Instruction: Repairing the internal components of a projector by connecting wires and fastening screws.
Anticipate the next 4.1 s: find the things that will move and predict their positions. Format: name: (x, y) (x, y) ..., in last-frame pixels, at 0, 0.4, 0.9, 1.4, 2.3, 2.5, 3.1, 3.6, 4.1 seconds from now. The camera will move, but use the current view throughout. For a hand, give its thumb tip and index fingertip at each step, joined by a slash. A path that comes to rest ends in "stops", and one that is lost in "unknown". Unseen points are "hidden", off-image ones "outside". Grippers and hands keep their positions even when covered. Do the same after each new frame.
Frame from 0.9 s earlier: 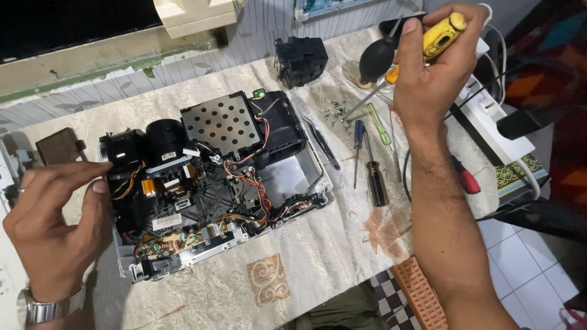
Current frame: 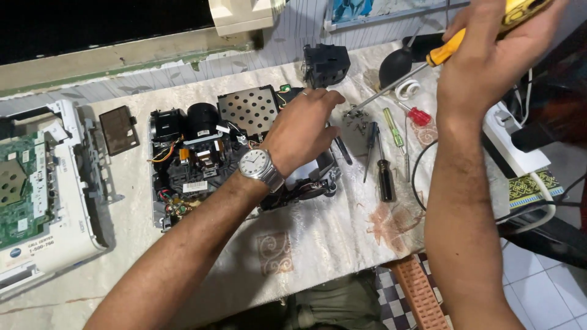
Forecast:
yellow-handled screwdriver: (442, 54) (420, 37) (340, 39) (324, 44) (252, 61) (251, 61) (216, 79) (219, 86) (218, 92)
small metal screw: (353, 109) (321, 110) (242, 119) (230, 125) (220, 138) (221, 138) (195, 134) (206, 136) (212, 141)
left hand: (334, 130)/(341, 102) (326, 116)/(325, 114) (252, 127)/(253, 118) (238, 133)/(242, 124) (241, 142)/(235, 140) (245, 147)/(237, 145) (214, 138)/(224, 128) (214, 141)/(222, 132) (216, 143)/(225, 134)
right hand: outside outside outside outside/(353, 16) (242, 13)/outside (235, 2)/outside (199, 42)/outside (201, 53)/outside (197, 66)/(206, 14)

